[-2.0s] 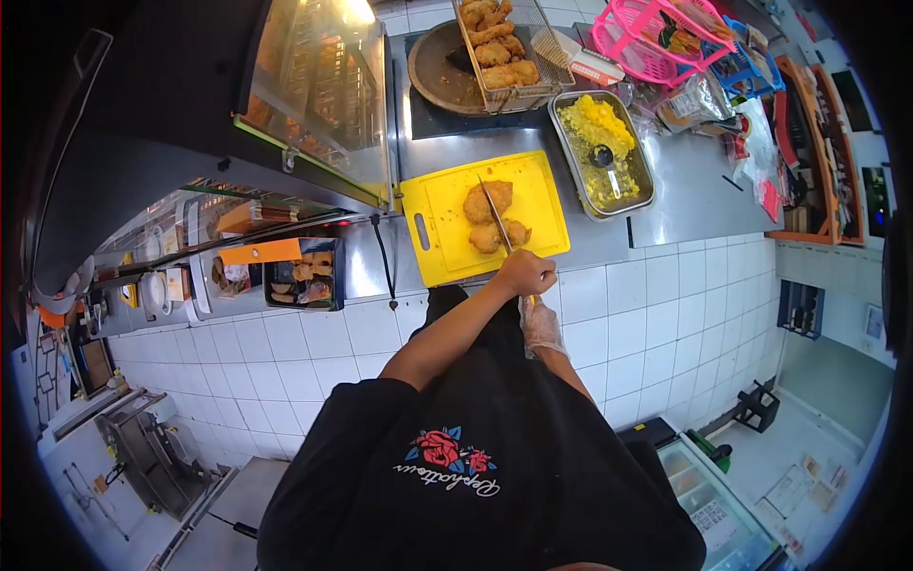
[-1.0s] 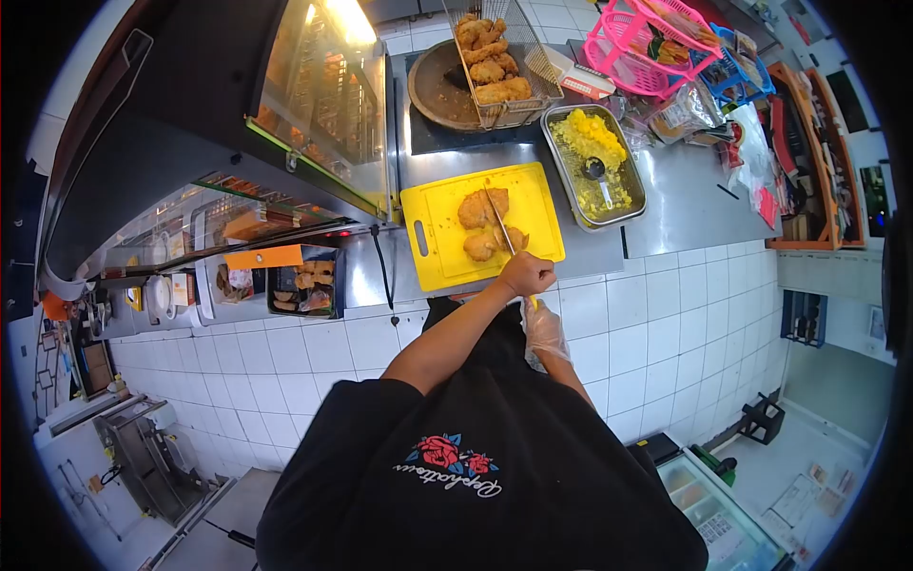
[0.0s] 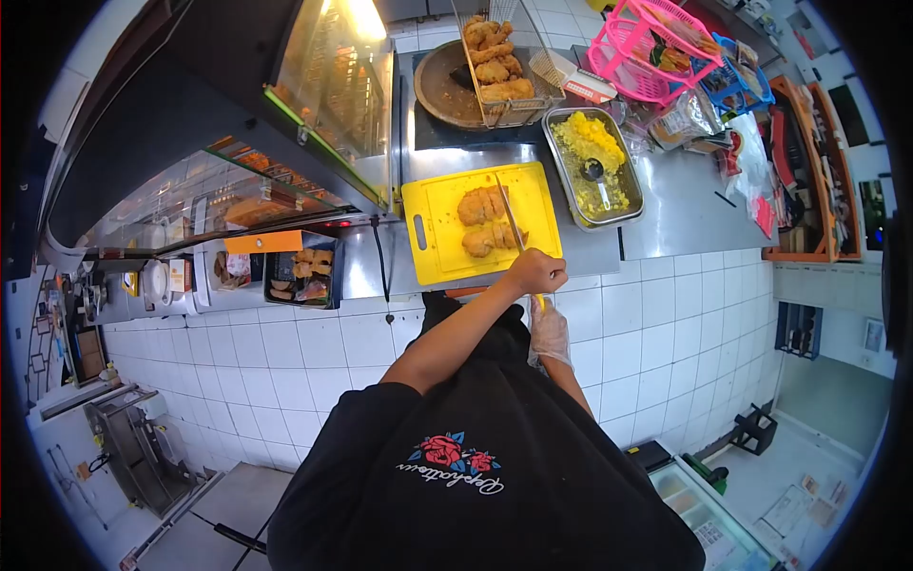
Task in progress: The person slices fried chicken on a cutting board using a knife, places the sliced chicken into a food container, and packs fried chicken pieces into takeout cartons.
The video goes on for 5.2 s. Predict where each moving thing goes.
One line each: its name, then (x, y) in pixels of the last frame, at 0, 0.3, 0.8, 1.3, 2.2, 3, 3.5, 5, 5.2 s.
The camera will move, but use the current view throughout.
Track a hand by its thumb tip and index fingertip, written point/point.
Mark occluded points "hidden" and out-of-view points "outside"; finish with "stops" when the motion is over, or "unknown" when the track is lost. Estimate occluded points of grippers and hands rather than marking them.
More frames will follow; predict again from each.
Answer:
yellow-handled knife: (519, 243) (517, 238) (519, 243) (498, 241) (491, 245) (476, 247) (473, 251) stops
left hand: (561, 272)/(555, 274) (556, 266)/(548, 269) (560, 261)/(550, 265) (543, 266)/(532, 271) (530, 269)/(519, 273) (510, 282)/(498, 283) (508, 274)/(499, 277) (134, 328)/(140, 321) (69, 306)/(78, 300)
right hand: (532, 295)/(539, 304) (530, 291)/(537, 301) (529, 290)/(534, 293) (515, 295)/(522, 304) (503, 293)/(509, 304) (478, 303)/(488, 314) (482, 300)/(492, 309) (310, 325)/(309, 322) (270, 353)/(272, 348)

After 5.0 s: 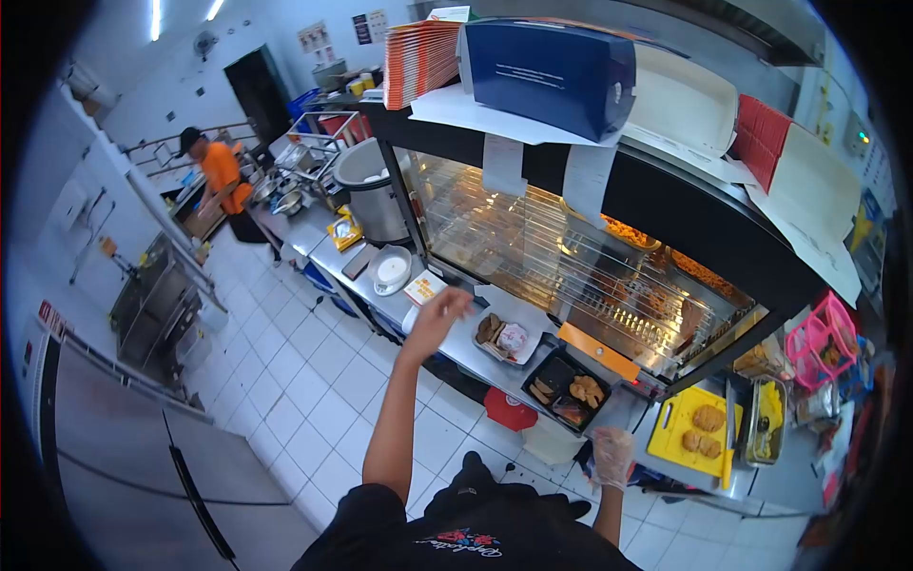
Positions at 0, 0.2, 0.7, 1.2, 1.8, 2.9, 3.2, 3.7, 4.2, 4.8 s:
larger blue and orange carton: (549, 79) (549, 79) (549, 79) (549, 79) (549, 79) (549, 79) (518, 73) (517, 47) (388, 82) (476, 310)
smaller blue and orange carton: hidden hidden hidden hidden hidden hidden hidden hidden (526, 72) (472, 90)
left hand: (465, 300)/(470, 302) (456, 195)/(460, 205) (500, 170)/(483, 144) (500, 192)/(485, 160) (502, 203)/(481, 171) (502, 172)/(502, 146) (481, 7)/outside (553, 88)/(460, 42) (407, 118)/(307, 126) (460, 333)/(467, 250)
right hand: (598, 437)/(600, 434) (557, 436)/(563, 433) (562, 449)/(565, 447) (567, 448)/(570, 446) (574, 454)/(576, 449) (625, 26)/(651, 40) (583, 48)/(585, 55) (548, 64)/(546, 55) (561, 41)/(577, 47) (487, 84)/(507, 82)

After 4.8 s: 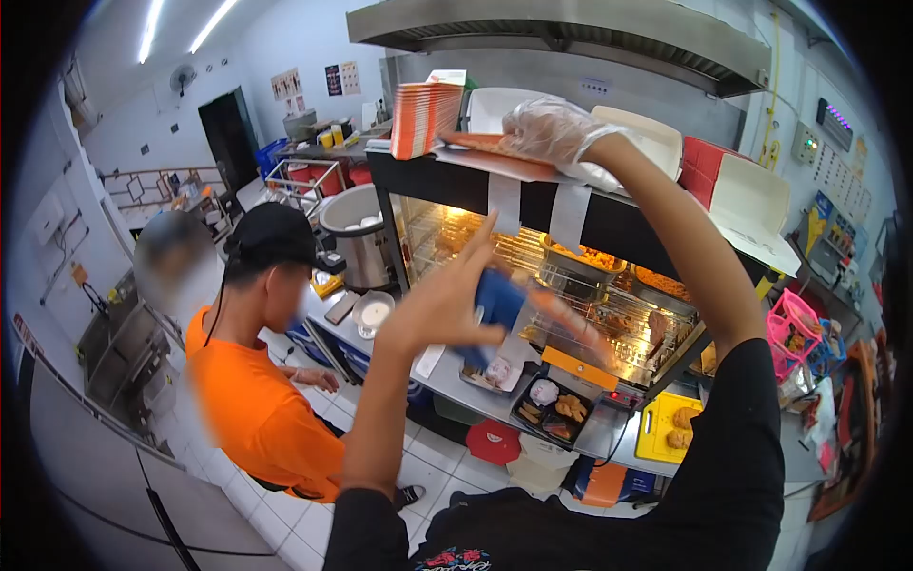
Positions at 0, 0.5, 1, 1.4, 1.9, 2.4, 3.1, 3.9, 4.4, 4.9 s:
narrow breaded chicken cutlet: (680, 438) (680, 438) (680, 438) (680, 438) (680, 438) (680, 438) (680, 438) (685, 440) (775, 426) (769, 428)
larger blue and orange carton: (502, 314) (519, 238) (532, 259) (621, 488) (772, 459) (786, 425) (788, 419) stops
smaller blue and orange carton: (496, 147) (494, 158) (671, 137) (727, 485) (796, 486) (796, 454) stops
left hand: (496, 329)/(499, 265) (509, 241)/(505, 188) (525, 270)/(536, 198) (595, 460)/(594, 440) (758, 457)/(755, 445) (776, 423)/(770, 411) (679, 511)/(670, 507) (620, 526)/(615, 520) (708, 498)/(704, 494) (776, 426)/(765, 418)
right hand: (507, 144)/(518, 142) (507, 172)/(516, 161) (682, 154)/(678, 149) (755, 501)/(744, 503) (807, 485)/(804, 489) (810, 436)/(807, 440) (719, 454)/(719, 445) (687, 438)/(690, 436) (777, 423)/(778, 421) (778, 424)/(775, 419)

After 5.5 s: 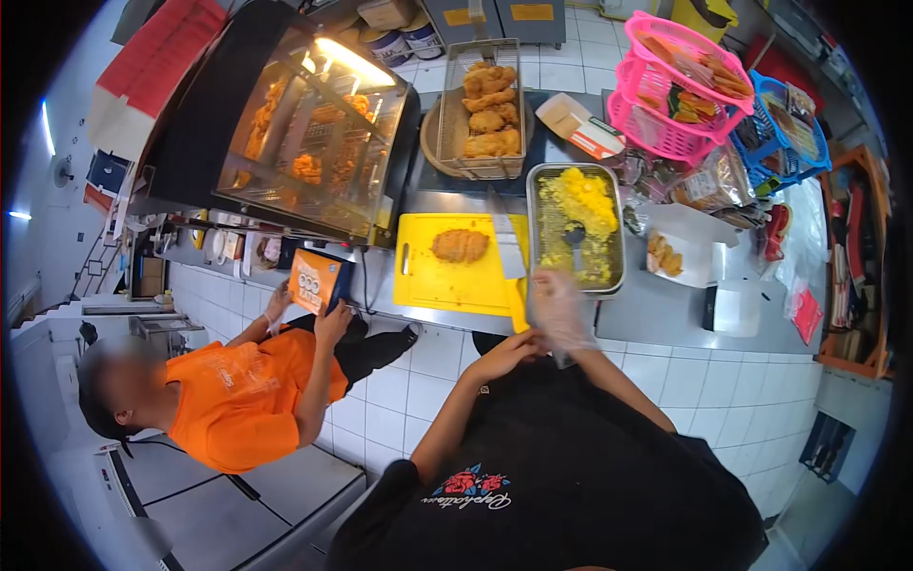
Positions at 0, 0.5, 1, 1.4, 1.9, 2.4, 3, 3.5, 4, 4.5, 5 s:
oval breaded chicken cutlet: (459, 246) (457, 242) (461, 252) (735, 317) (712, 303) stops
white paper receipt: hidden hidden hidden hidden hidden hidden (117, 250) (117, 250) (130, 224) (256, 337) (347, 460)
left hand: (536, 349)/(547, 337) (437, 364)/(444, 349) (460, 358)/(471, 345) (652, 357)/(660, 349) (717, 307)/(699, 290) (706, 327)/(697, 303) (421, 435)/(433, 405) (171, 279)/(171, 268) (133, 221)/(130, 230) (310, 337)/(306, 316) (407, 441)/(393, 380)
right hand: (539, 290)/(538, 278) (435, 237)/(452, 224) (450, 246)/(461, 229) (727, 313)/(735, 304) (728, 302)/(727, 282) (714, 296)/(717, 282) (454, 384)/(452, 378) (367, 344)/(367, 341) (395, 320)/(402, 315) (391, 339)/(390, 330) (511, 408)/(511, 404)

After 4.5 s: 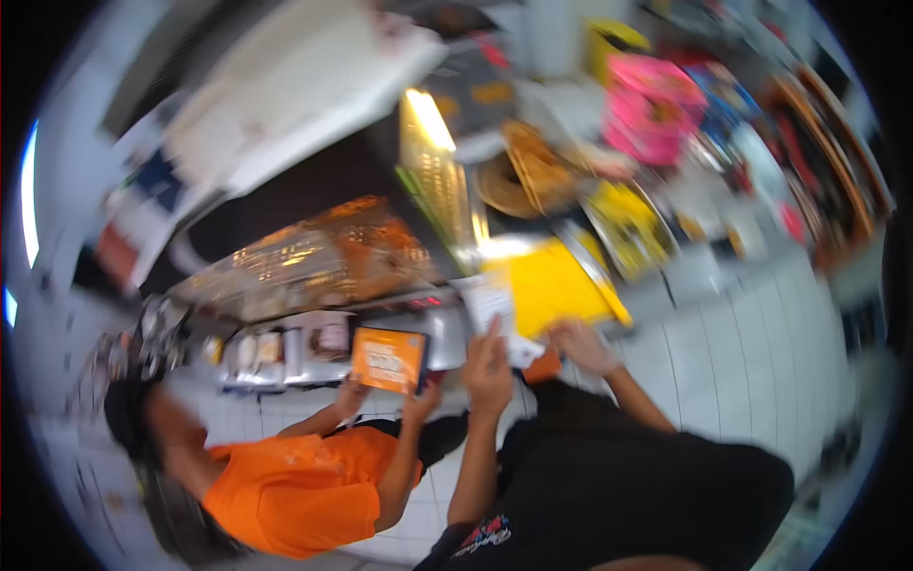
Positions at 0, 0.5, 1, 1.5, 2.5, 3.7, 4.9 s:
white paper receipt: (495, 314) (659, 373) (789, 295) (774, 295) (491, 352) (475, 325) (739, 356)
white carton with green and orange print: (110, 204) (110, 204) (110, 204) (110, 204) (110, 204) (96, 187) (711, 269)
left hand: (501, 342)/(494, 319) (648, 379)/(619, 325) (756, 319)/(727, 268) (740, 324)/(698, 278) (69, 307)/(61, 290) (375, 374)/(371, 353) (700, 248)/(705, 244)
right hand: (555, 339)/(547, 336) (667, 357)/(664, 356) (743, 313)/(739, 313) (717, 326)/(713, 316) (507, 344)/(501, 334) (502, 318)/(506, 326) (735, 365)/(725, 364)

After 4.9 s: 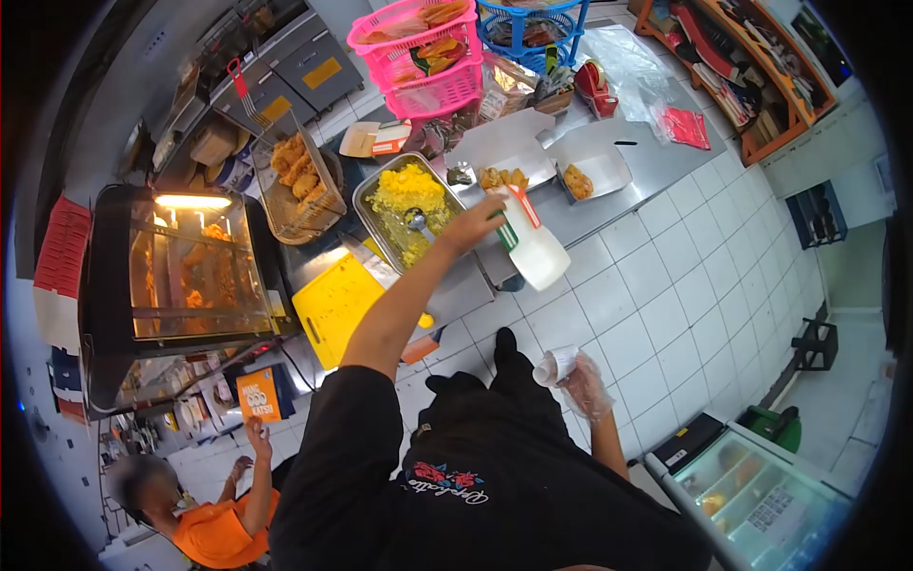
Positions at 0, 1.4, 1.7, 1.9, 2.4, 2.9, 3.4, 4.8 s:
white paper receipt: (558, 367) (306, 486) (299, 498) (299, 489) (354, 459) (334, 480) (308, 444) (470, 312)
white carton with green and orange print: (529, 240) (506, 230) stops
crispy fried chicken piece: hidden hidden hidden hidden hidden (185, 306) (170, 404) (501, 230)
left hand: (495, 225)/(501, 218) (295, 494)/(293, 484) (298, 502)/(297, 492) (299, 493)/(301, 485) (354, 465)/(359, 458) (331, 482)/(336, 474) (301, 446)/(311, 444) (463, 309)/(472, 304)
right hand: (578, 359)/(566, 355) (240, 381)/(234, 367) (215, 369)/(208, 349) (197, 371)/(192, 355) (191, 319)/(195, 309) (179, 314)/(182, 304) (156, 398)/(157, 397) (522, 222)/(520, 221)

